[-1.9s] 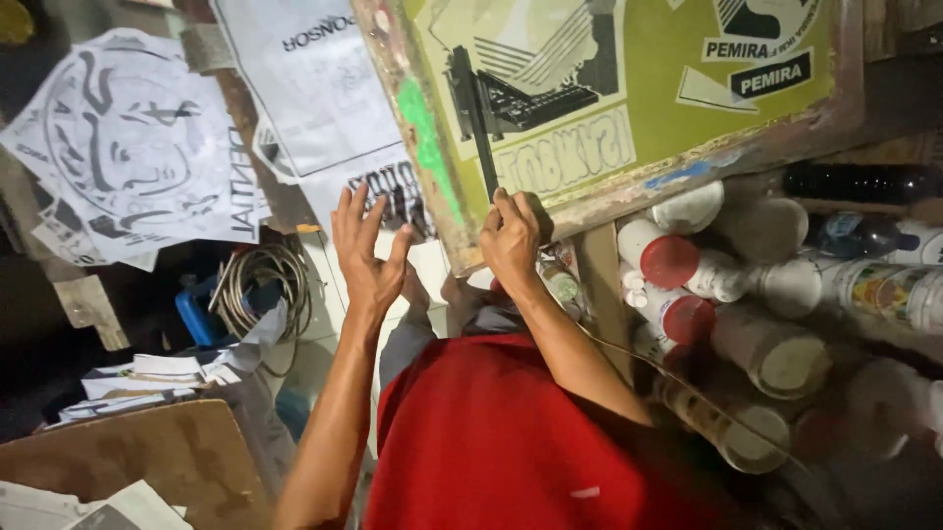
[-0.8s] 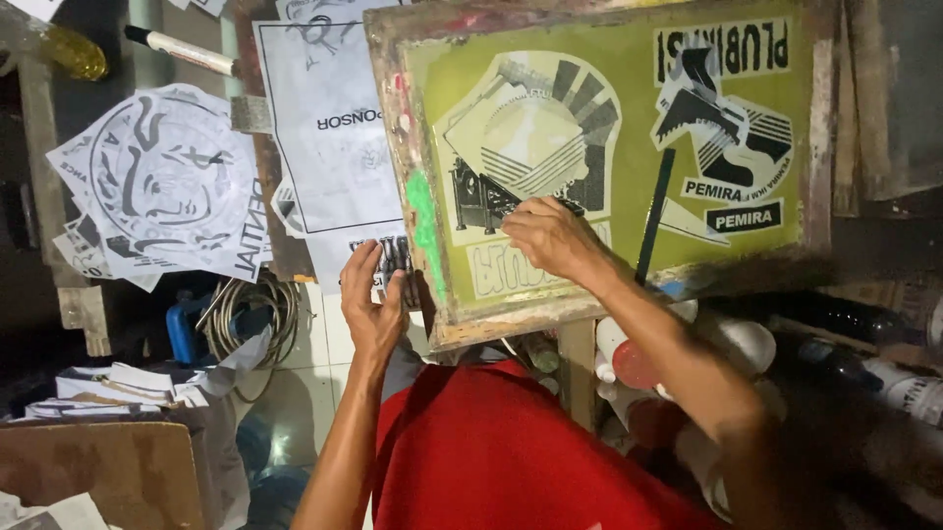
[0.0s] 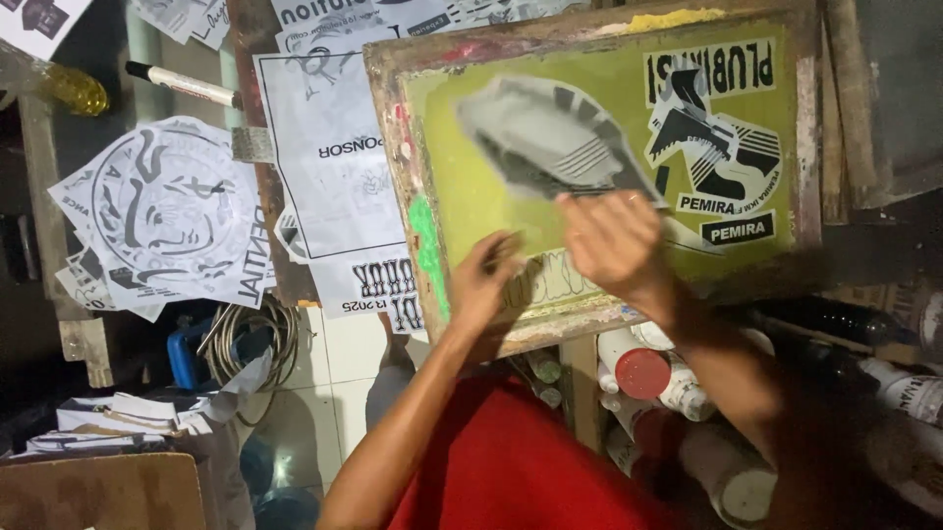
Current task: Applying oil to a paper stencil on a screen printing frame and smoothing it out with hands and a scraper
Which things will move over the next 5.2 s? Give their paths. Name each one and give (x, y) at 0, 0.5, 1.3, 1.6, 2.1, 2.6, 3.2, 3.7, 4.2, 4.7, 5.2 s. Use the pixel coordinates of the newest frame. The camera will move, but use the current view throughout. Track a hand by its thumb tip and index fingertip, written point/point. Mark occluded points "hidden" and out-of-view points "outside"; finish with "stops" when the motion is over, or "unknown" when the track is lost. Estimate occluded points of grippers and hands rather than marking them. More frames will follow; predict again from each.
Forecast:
large paper stencil with emblem design: (557, 140) (571, 87) (66, 334) (88, 315) (121, 288) (152, 262) (350, 127) (517, 160) (516, 168) (521, 165) (524, 165)
left hand: (519, 256)/(506, 230) (480, 133)/(453, 126) (65, 430)/(21, 377) unknown
right hand: (578, 222)/(568, 211) (630, 201)/(655, 188) (446, 113)/(488, 65) (539, 76)/(595, 49) (578, 145)/(625, 110) (520, 95)/(568, 67) (479, 187)/(438, 205) (598, 191)/(610, 167) (602, 199)/(617, 170) (603, 202)/(617, 180) (608, 203)/(620, 183)

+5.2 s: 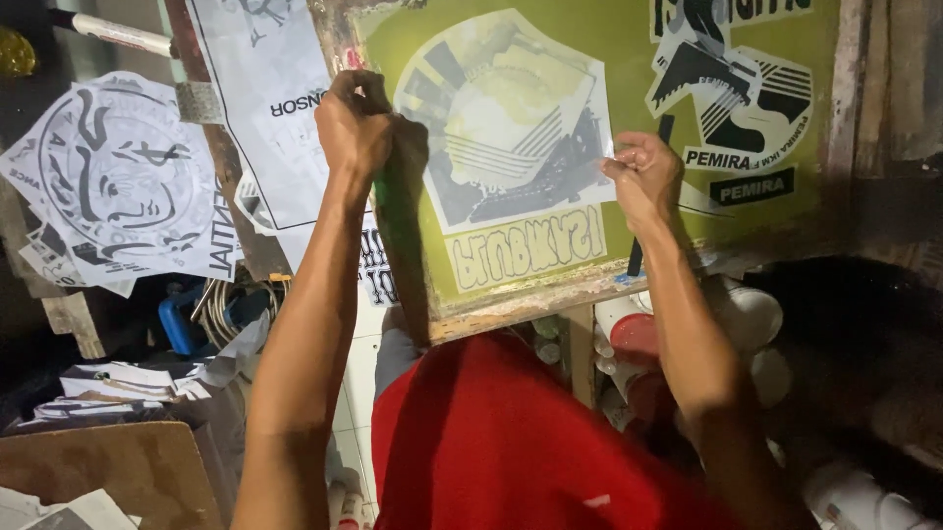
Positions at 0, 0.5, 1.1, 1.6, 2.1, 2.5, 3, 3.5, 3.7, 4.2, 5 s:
left hand: (380, 124)/(382, 83) (343, 119)/(321, 75) (446, 180)/(426, 144) (447, 182)/(418, 138) (447, 183)/(418, 138) (450, 185)/(418, 139) (438, 173)/(414, 130) (391, 167)/(378, 128) (378, 164)/(361, 136) (441, 184)/(415, 138) (447, 203)/(408, 135)
right hand: (602, 164)/(617, 140) (602, 162)/(620, 140) (599, 161)/(623, 135) (598, 163)/(622, 136) (600, 163)/(627, 137) (600, 160)/(631, 135) (610, 165)/(633, 145) (604, 183)/(609, 175) (606, 185)/(610, 180) (642, 223)/(657, 216) (638, 223)/(651, 219)

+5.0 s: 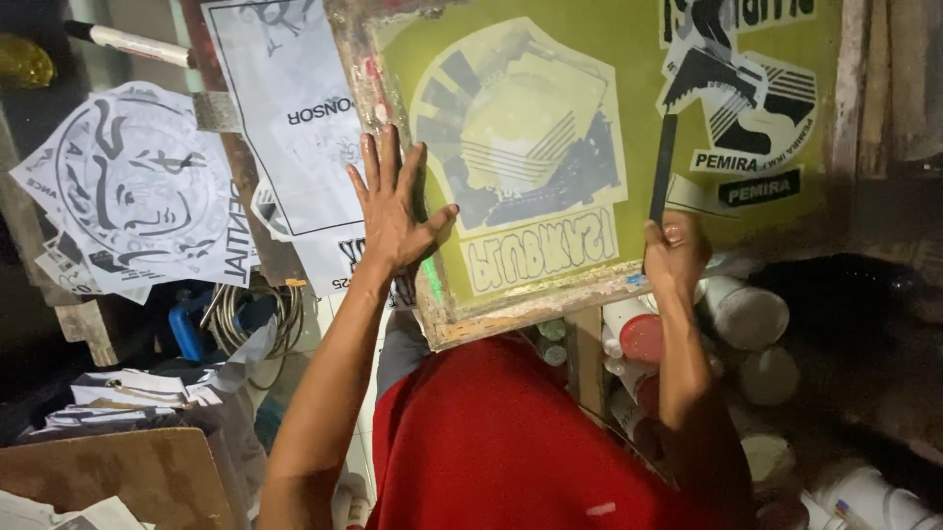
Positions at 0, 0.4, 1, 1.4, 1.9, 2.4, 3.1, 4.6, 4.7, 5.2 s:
black flat scraper strip: (660, 185) (573, 162) (289, 121) (260, 71) outside outside outside (583, 150) (603, 140) (701, 100)
left hand: (462, 207)/(423, 141) (457, 205)/(422, 143) (448, 202)/(416, 143) (442, 208)/(416, 143) (448, 204)/(415, 143) (451, 203)/(416, 142) (454, 204)/(418, 142) stops
right hand: (646, 225)/(658, 221) (613, 213)/(623, 186) (448, 193)/(436, 172) (433, 167)/(427, 150) (452, 125)/(444, 115) (481, 105)/(474, 92) (543, 93)/(536, 78) (538, 208)/(532, 199) (549, 203)/(543, 193) (606, 184)/(600, 174)

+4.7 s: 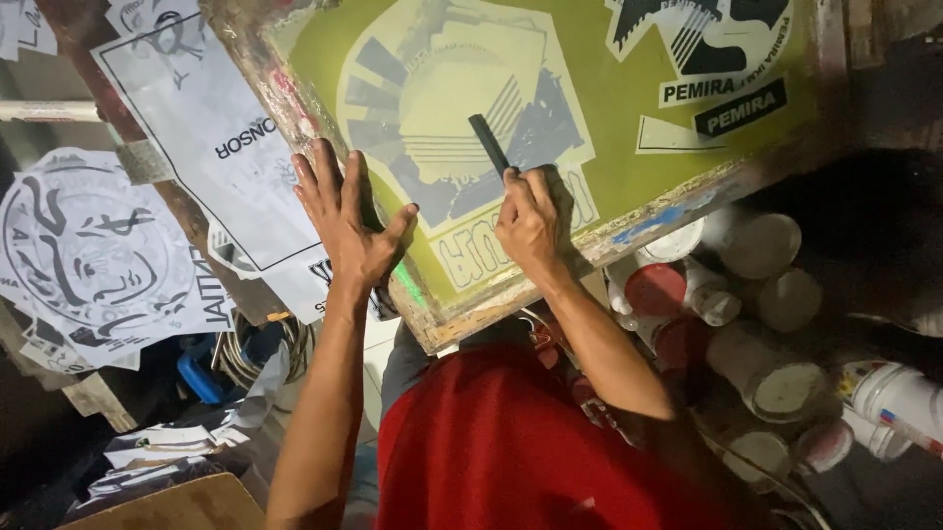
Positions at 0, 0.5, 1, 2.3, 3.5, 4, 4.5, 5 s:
black flat scraper strip: (498, 159) (560, 126) (628, 103) (458, 189) (448, 191) (393, 224) (406, 61) (323, 129)
left hand: (419, 207)/(360, 148) (422, 206)/(360, 146) (424, 206)/(361, 145) (392, 208)/(347, 160) (373, 198)/(350, 149) (361, 195)/(338, 148) (363, 198)/(342, 155) (322, 199)/(302, 156)
right hand: (515, 185)/(505, 175) (572, 150)/(563, 140) (628, 133)/(628, 120) (476, 211)/(470, 208) (472, 210)/(465, 200) (430, 243)/(423, 245) (438, 92)/(429, 84) (350, 158)/(347, 142)

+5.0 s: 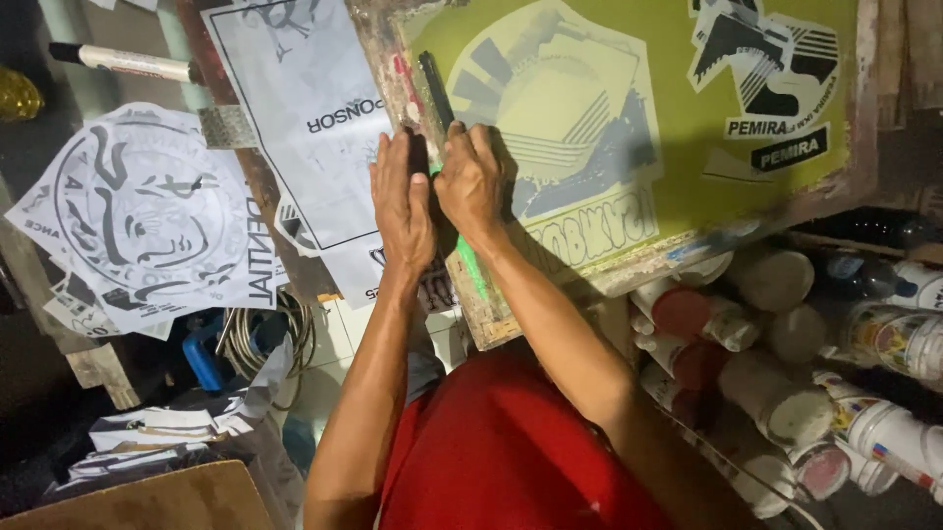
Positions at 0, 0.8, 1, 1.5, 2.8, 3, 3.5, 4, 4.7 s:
black flat scraper strip: (443, 109) (689, 74) (583, 138) (565, 212) (700, 158) (704, 175) (704, 175) (704, 175) (696, 178)
left hand: (423, 177)/(408, 134) (476, 176)/(468, 138) (476, 176)/(469, 137) (473, 179)/(467, 141) (526, 271)/(519, 243) (532, 267)/(519, 241) (582, 297)/(558, 253) (590, 298)/(558, 247) (514, 264)/(500, 228)
right hand: (448, 143)/(450, 128) (684, 106)/(682, 97) (602, 138)/(587, 140) (572, 208)/(549, 207) (687, 179)/(692, 166) (659, 204)/(657, 197) (614, 249)/(627, 211) (600, 258)/(624, 213) (682, 228)/(697, 208)

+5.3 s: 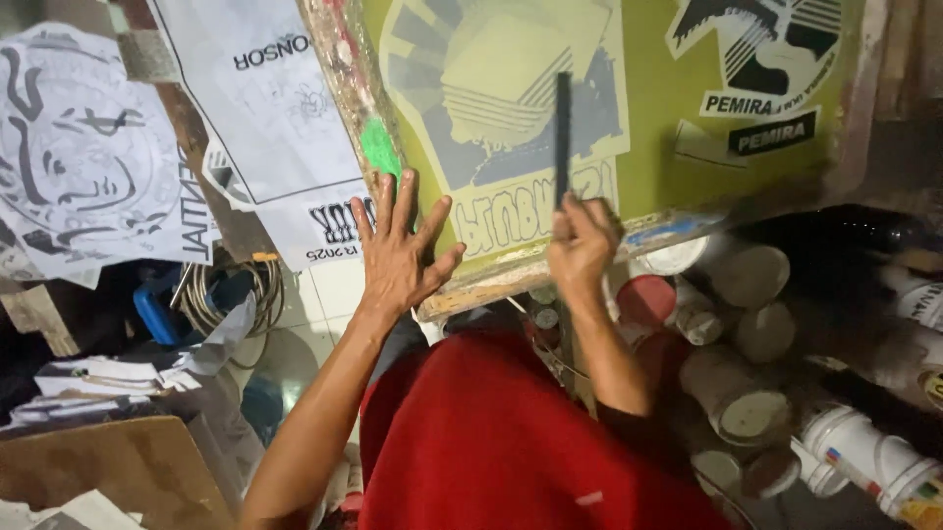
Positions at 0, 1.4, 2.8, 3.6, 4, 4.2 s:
black flat scraper strip: (563, 152) (667, 131) (434, 152) (491, 84) (366, 64) (314, 113)
left hand: (465, 245)/(452, 198) (472, 255)/(468, 220) (239, 308)/(213, 280) (381, 176)/(363, 142) (339, 195)/(313, 164) (280, 218)/(244, 191)
right hand: (554, 211)/(560, 199) (641, 191)/(648, 176) (454, 207)/(457, 185) (509, 171)/(514, 141) (408, 161)/(404, 136) (376, 189)/(368, 166)

